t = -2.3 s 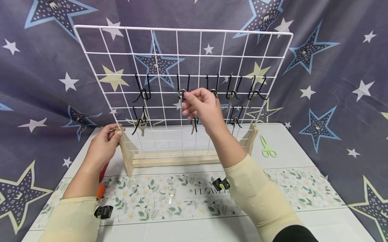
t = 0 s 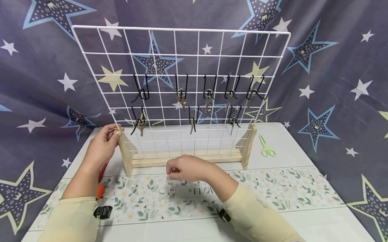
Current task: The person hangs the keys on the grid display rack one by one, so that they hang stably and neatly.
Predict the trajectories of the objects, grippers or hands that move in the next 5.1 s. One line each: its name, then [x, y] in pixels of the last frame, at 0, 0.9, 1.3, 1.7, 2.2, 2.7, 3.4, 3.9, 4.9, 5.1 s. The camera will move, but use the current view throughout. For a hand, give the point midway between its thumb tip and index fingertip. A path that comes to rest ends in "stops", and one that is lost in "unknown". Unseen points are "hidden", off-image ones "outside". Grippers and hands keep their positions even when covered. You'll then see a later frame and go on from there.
metal key with ring: [170, 195] [170, 195] [170, 197] [169, 196] [169, 197] [170, 193] [163, 183] [158, 169] [151, 142] [150, 138]
right hand: [165, 177] [167, 188] [166, 188] [166, 185] [167, 189] [169, 186] [162, 175] [156, 164] [151, 135] [149, 129]

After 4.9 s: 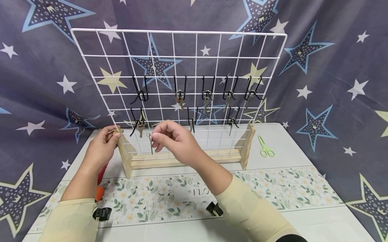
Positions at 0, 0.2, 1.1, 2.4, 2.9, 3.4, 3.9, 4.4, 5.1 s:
metal key with ring: [151, 143] [149, 138] [137, 119] [139, 109] [141, 104] [142, 100] stops
right hand: [150, 136] [149, 130] [137, 112] [137, 101] [138, 97] [140, 94] [141, 101] [146, 123] [161, 159]

